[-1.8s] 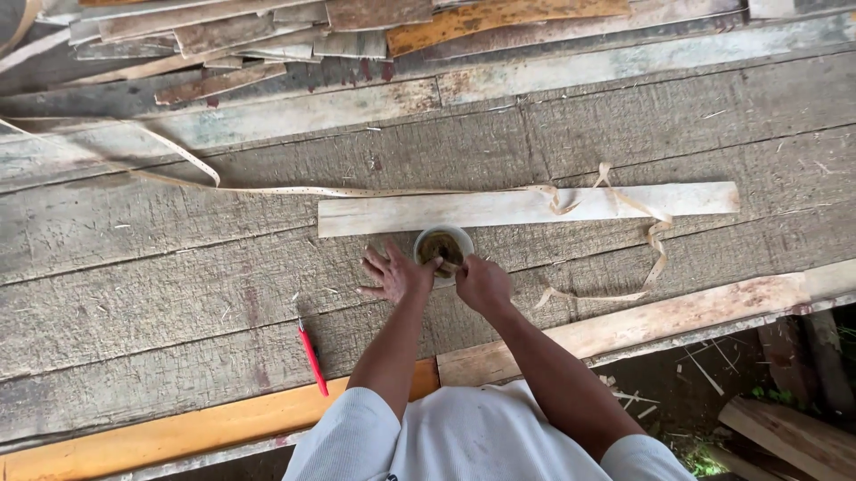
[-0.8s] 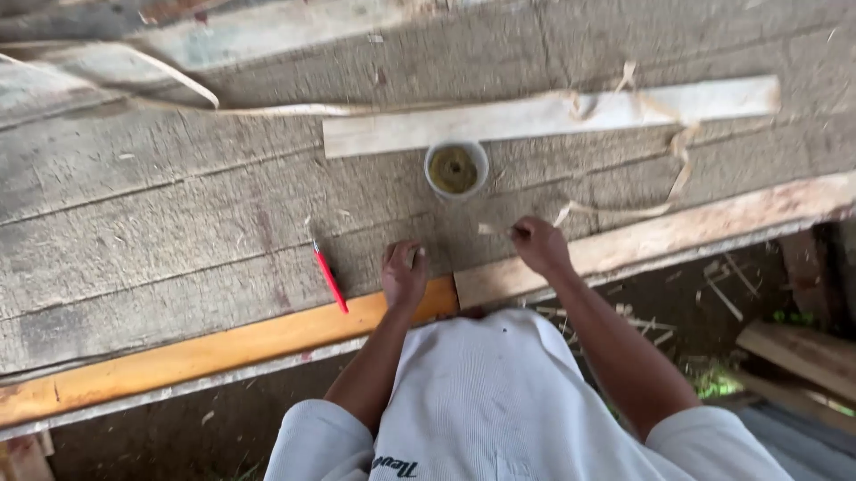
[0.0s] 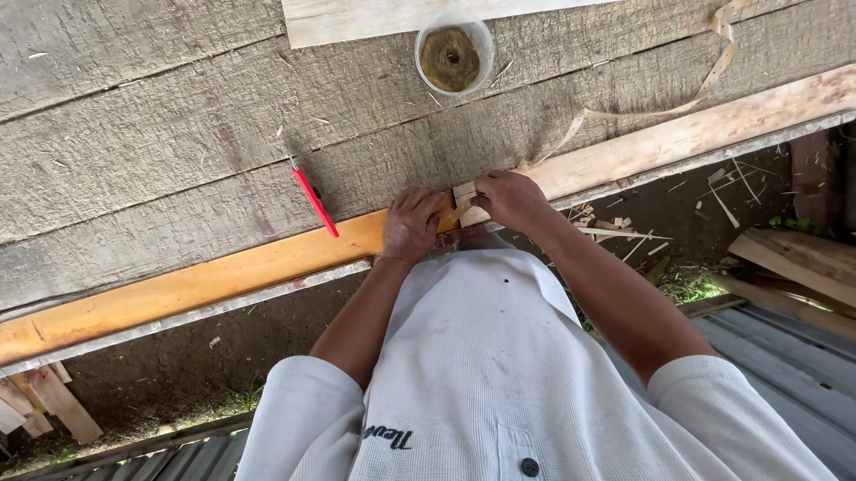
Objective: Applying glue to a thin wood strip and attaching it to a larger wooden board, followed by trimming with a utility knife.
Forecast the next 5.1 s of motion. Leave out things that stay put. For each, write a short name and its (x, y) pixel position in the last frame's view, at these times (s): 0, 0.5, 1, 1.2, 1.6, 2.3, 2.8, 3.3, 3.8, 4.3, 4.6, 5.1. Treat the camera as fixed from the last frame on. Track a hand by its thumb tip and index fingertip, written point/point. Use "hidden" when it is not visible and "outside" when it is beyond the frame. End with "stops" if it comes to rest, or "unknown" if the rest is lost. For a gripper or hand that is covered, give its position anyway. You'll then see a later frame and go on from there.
left hand: (440, 209)/(444, 194) (442, 205)/(439, 191) (441, 207)/(440, 178) (441, 210)/(437, 176) (447, 212)/(439, 170) (443, 214)/(430, 159) (443, 217)/(430, 153) (457, 212)/(433, 152) (460, 207)/(430, 153) (454, 211)/(432, 154) (458, 209)/(436, 154) (447, 222)/(426, 166)
right hand: (475, 199)/(483, 196) (472, 202)/(479, 198) (470, 202)/(477, 199) (468, 202)/(476, 200) (468, 202)/(473, 197) (467, 198)/(473, 193) (476, 199)/(481, 198) (479, 199)/(483, 199) (482, 200)/(483, 207) (481, 214)/(480, 216) (487, 207)/(490, 201) (468, 211)/(482, 187)

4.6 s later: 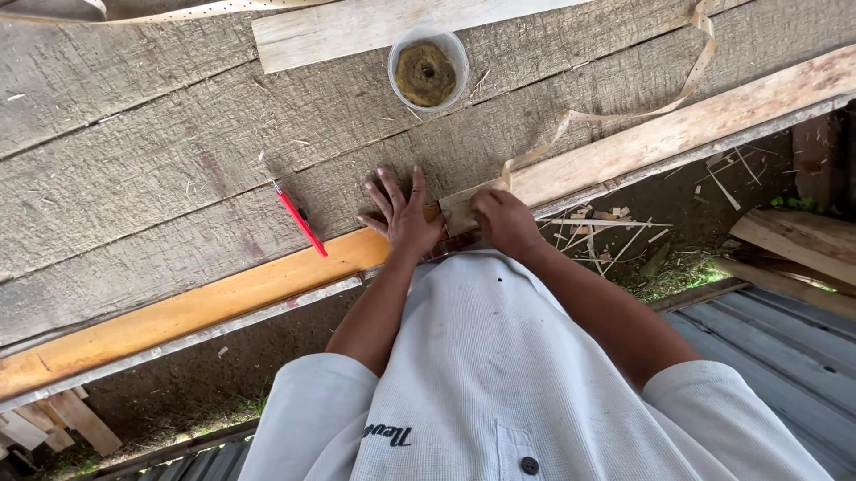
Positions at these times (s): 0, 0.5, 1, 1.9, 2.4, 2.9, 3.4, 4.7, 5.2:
long tan perforated paper tape: (705, 53) (701, 47) (700, 41) (701, 42) (705, 41) (704, 12) (678, 2) (678, 6) (685, 9)
left hand: (442, 217)/(416, 164) (433, 230)/(408, 175) (439, 225)/(408, 173) (435, 228)/(409, 175) (420, 174)/(404, 151) (388, 83)/(370, 63) (410, 75)/(370, 53) (419, 80)/(359, 49) (426, 75)/(360, 46)
right hand: (473, 212)/(475, 206) (453, 217)/(466, 193) (447, 213)/(468, 189) (453, 213)/(469, 186) (466, 156)/(466, 154) (443, 85)/(446, 73) (415, 75)/(424, 74) (437, 86)/(444, 83) (470, 93)/(474, 89)

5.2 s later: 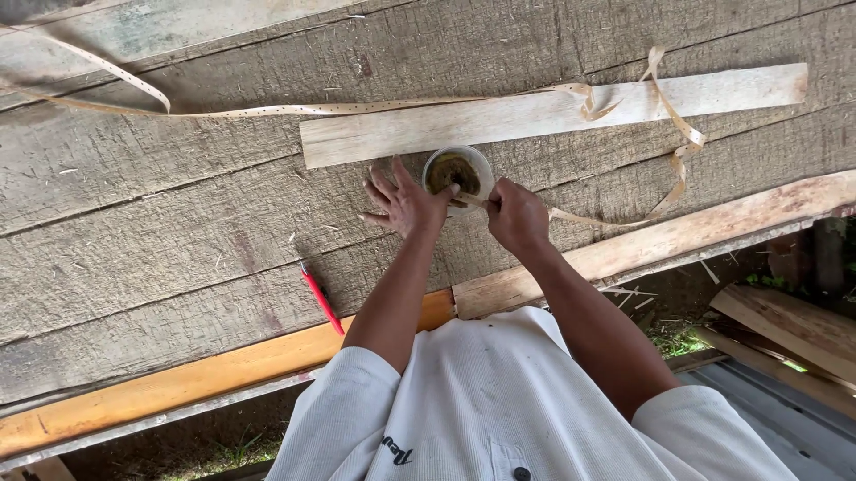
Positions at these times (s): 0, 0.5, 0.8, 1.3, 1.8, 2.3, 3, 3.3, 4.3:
long tan perforated paper tape: (679, 168) (687, 179) (684, 179) (681, 170) (677, 183) (672, 187) (674, 196) stops
left hand: (453, 188)/(396, 159) (465, 192)/(405, 171) (455, 197)/(401, 172) (452, 188)/(399, 169) (414, 260)/(415, 255) (432, 300)/(429, 292) (458, 338)/(462, 307) (460, 341)/(459, 302) (452, 308)/(435, 267)
right hand: (490, 204)/(494, 202) (507, 217)/(513, 215) (472, 200)/(480, 203) (501, 194)/(509, 194) (476, 282)/(479, 274) (470, 303)/(479, 303) (467, 308)/(477, 307) (466, 306)/(476, 304) (468, 304)/(480, 301)

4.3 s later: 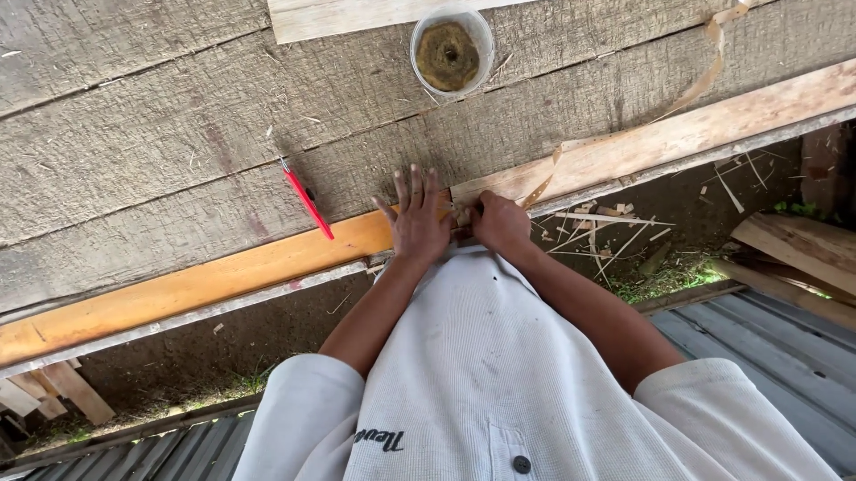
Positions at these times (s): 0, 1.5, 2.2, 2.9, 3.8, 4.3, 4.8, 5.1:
long tan perforated paper tape: (716, 59) (717, 62) (719, 60) (716, 62) (715, 60) (714, 60) (717, 54) (726, 41)
left hand: (451, 214)/(431, 168) (455, 210)/(430, 157) (464, 211)/(429, 157) (468, 211)/(428, 158) (456, 206)/(430, 158) (442, 197)/(433, 160) stops
right hand: (469, 211)/(482, 209) (477, 213)/(483, 213) (472, 216)/(485, 213) (475, 216)/(480, 211) (480, 206)/(486, 196) (479, 207)/(486, 196) (474, 202)/(487, 195) (462, 112)/(471, 73)

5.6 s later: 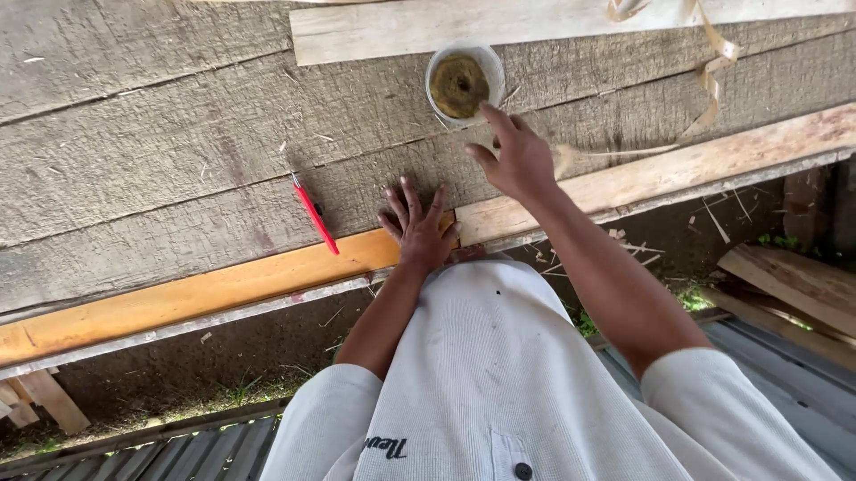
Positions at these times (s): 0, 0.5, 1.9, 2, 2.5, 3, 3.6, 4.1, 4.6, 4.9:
long tan perforated paper tape: (712, 96) (702, 116) (663, 140) (665, 138) (665, 139) (668, 138) (678, 158) (674, 152) (663, 146) (671, 133)
left hand: (461, 221)/(444, 182) (462, 231)/(445, 182) (456, 229)/(440, 184) (458, 228)/(440, 183) (457, 228)/(440, 183) (446, 227)/(442, 186) (449, 238)/(445, 222) (425, 223)/(426, 221) (411, 201)/(412, 199) (413, 196)/(411, 194)
right hand: (468, 145)/(483, 104) (477, 257)/(486, 227) (472, 231)/(493, 219) (476, 229)/(498, 217) (470, 230)/(495, 215) (478, 235)/(495, 216) (430, 255)/(429, 192) (420, 262)/(423, 196) (439, 222)/(437, 182) (441, 193)/(435, 190)

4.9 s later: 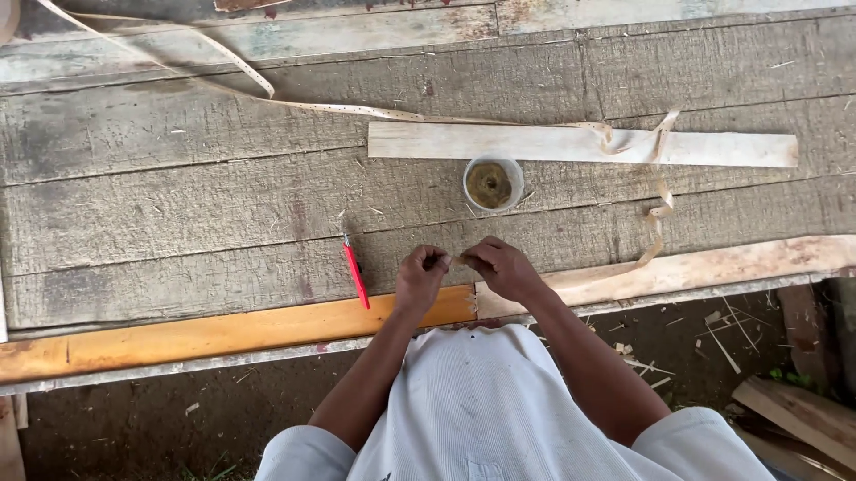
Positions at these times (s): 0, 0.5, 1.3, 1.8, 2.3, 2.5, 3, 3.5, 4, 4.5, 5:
long tan perforated paper tape: (654, 224) (650, 214) (669, 148) (674, 135) (668, 146) (666, 147) (621, 172) (575, 128) (569, 121) stops
left hand: (447, 258)/(445, 257) (458, 224)/(454, 221) (506, 188)/(454, 188) (507, 188)/(458, 192) (501, 197)/(457, 188) (501, 195)/(459, 188) (496, 164)/(450, 168) (503, 44)/(495, 20) (488, 40)/(487, 20) (483, 42)/(488, 19) (486, 45)/(511, 3)
right hand: (469, 259)/(465, 255) (511, 224)/(511, 222) (512, 187)/(520, 187) (513, 179)/(521, 179) (519, 188)/(514, 184) (519, 188)/(510, 181) (556, 85)/(553, 82) (522, 10)/(531, 21) (512, 12)/(520, 22) stops

